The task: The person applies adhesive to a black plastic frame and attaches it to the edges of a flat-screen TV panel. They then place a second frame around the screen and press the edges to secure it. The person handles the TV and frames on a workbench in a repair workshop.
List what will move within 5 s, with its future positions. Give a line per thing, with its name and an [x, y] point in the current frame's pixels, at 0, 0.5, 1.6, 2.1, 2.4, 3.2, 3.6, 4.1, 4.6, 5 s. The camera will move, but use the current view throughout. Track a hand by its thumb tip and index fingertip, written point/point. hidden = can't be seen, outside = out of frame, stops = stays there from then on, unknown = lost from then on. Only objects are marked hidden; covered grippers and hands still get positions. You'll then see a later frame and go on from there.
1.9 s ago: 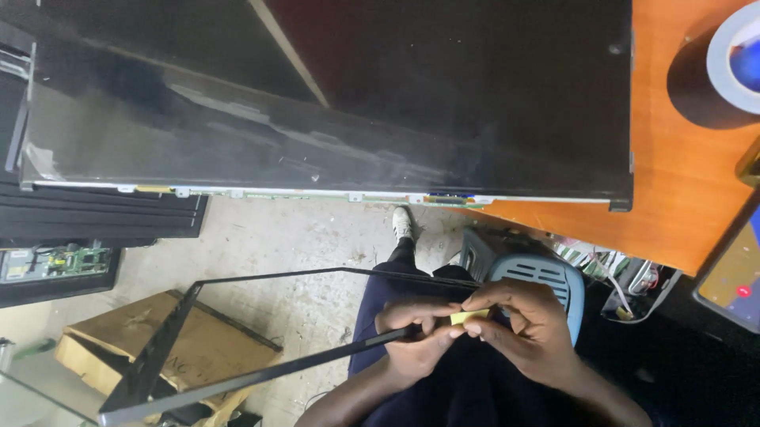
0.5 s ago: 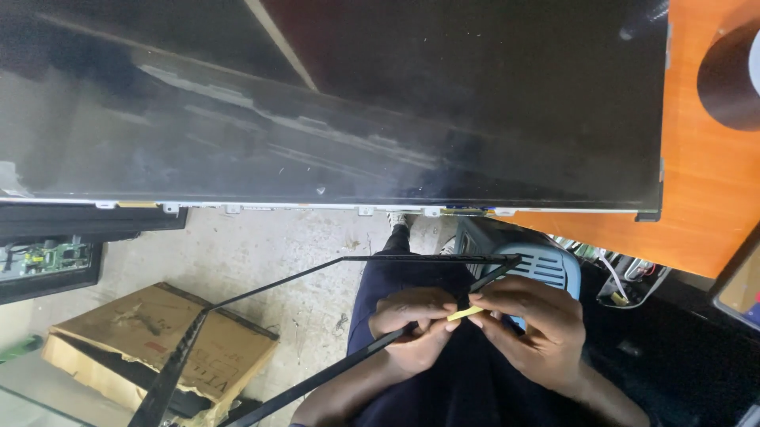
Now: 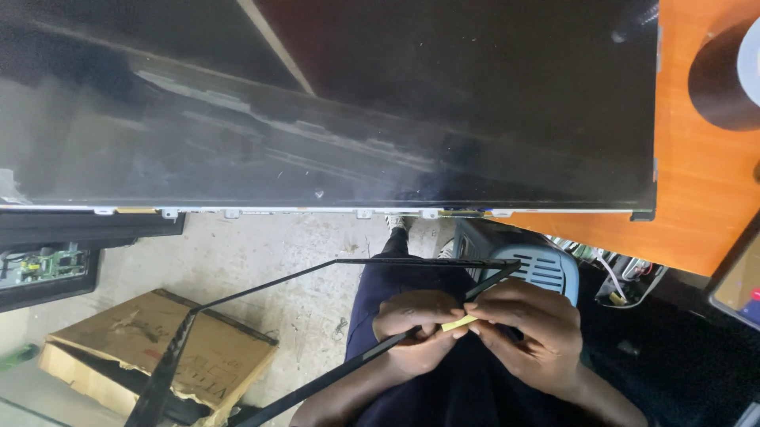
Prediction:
black plastic TV bezel frame: [327, 380] [324, 377] [322, 358] [323, 349] [311, 355] [316, 361] [313, 353] [312, 347] stops
small yellow adhesive strip: [458, 321] [459, 321] [481, 226] [476, 221] [465, 268] [471, 224] [468, 217] stops
left hand: [472, 325]/[462, 317] [463, 319]/[459, 316] [443, 313]/[437, 294] [440, 305]/[438, 301] [444, 303]/[438, 288] [438, 309]/[433, 297] [431, 304]/[426, 293] [431, 300]/[428, 291] stops
right hand: [466, 324]/[468, 305] [470, 329]/[472, 304] [502, 224]/[500, 226] [497, 219]/[495, 219] [484, 264]/[483, 259] [492, 222]/[491, 224] [488, 216]/[487, 215] stops

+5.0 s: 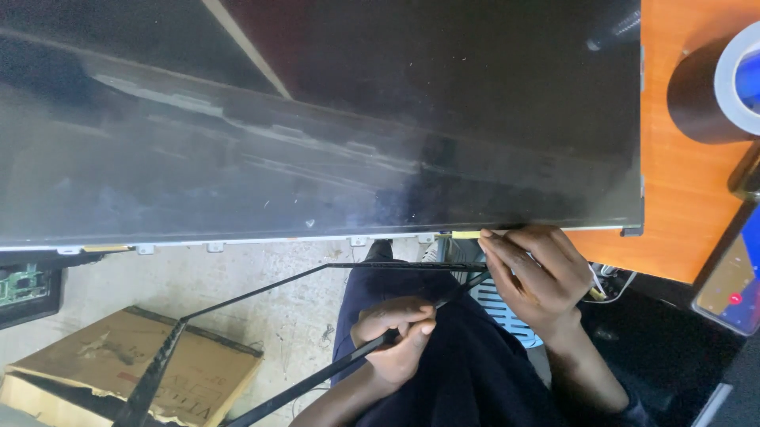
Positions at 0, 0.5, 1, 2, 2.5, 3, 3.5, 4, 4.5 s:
right hand: [483, 236]/[487, 234] [480, 237]/[485, 234] [480, 237]/[485, 237] [491, 233]/[478, 236] [491, 238]/[470, 239] [490, 229]/[457, 234] [495, 228]/[458, 236] [483, 231]/[454, 233] [496, 235]/[482, 234]

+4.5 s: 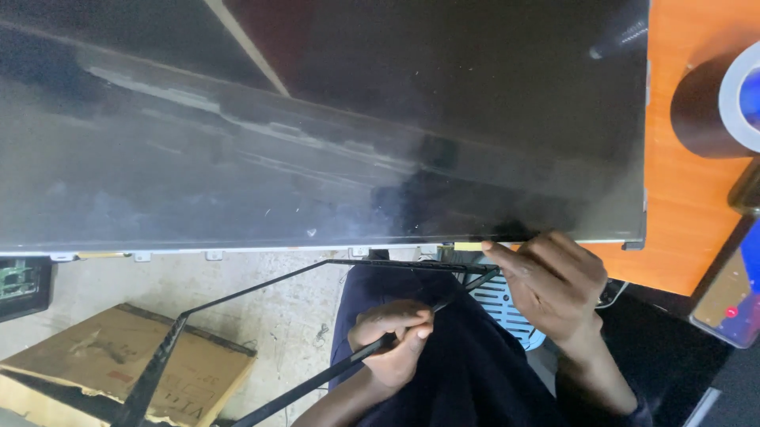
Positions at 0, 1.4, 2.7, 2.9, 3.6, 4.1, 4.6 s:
black plastic TV bezel frame: [317, 381] [356, 359] [469, 298] [467, 325] [291, 291] outside [311, 392]
left hand: [430, 327]/[426, 318] [431, 328]/[425, 322] [419, 315]/[427, 300] [431, 319]/[441, 310] outside/[362, 413] outside outside
right hand: [501, 247]/[486, 246] [526, 257]/[514, 251] outside [515, 395]/[519, 321] [564, 322]/[562, 329] outside/[727, 356] outside/[751, 342]

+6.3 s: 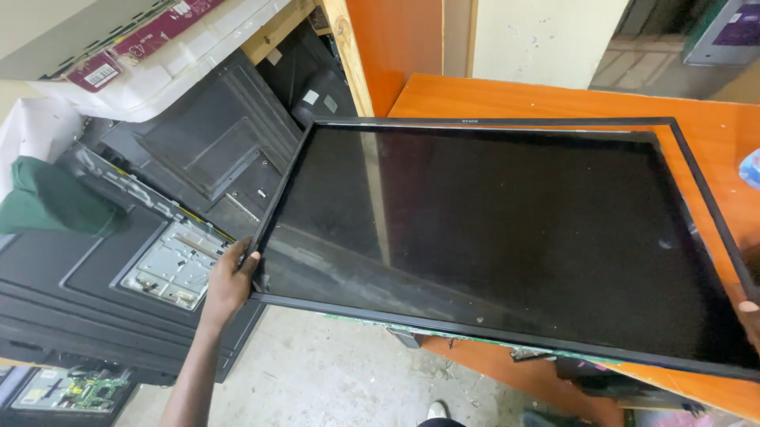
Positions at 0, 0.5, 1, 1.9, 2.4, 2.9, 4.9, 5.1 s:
black plastic TV bezel frame: [487, 332] [481, 331] [460, 328] [479, 329] [455, 331] [461, 327] hidden [425, 326]

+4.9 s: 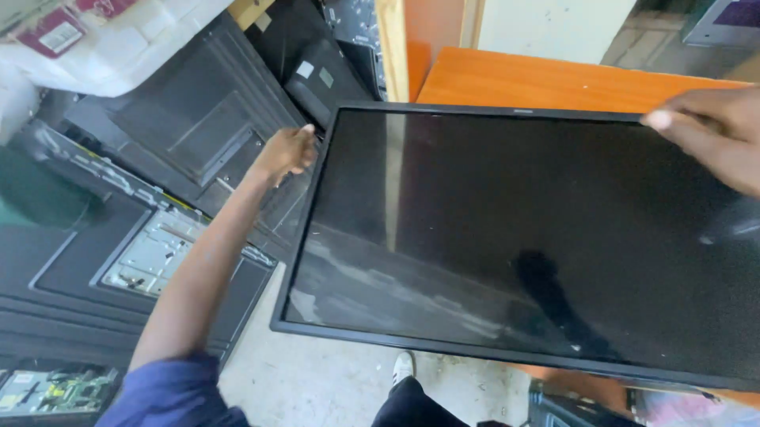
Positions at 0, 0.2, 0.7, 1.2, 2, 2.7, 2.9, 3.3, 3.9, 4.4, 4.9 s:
black plastic TV bezel frame: hidden [507, 364] [489, 226] [482, 219] [488, 226] [491, 227] [491, 228] [480, 224] [481, 222] [493, 241] [488, 241]
left hand: [315, 131]/[319, 149] [335, 107]/[341, 127] [342, 105]/[348, 119] [337, 97]/[343, 112] [340, 100]/[348, 115] [338, 97]/[345, 112] [339, 97]/[344, 111] [335, 92]/[342, 106] [339, 91]/[344, 103] [333, 91]/[345, 108] [291, 149]/[302, 146]

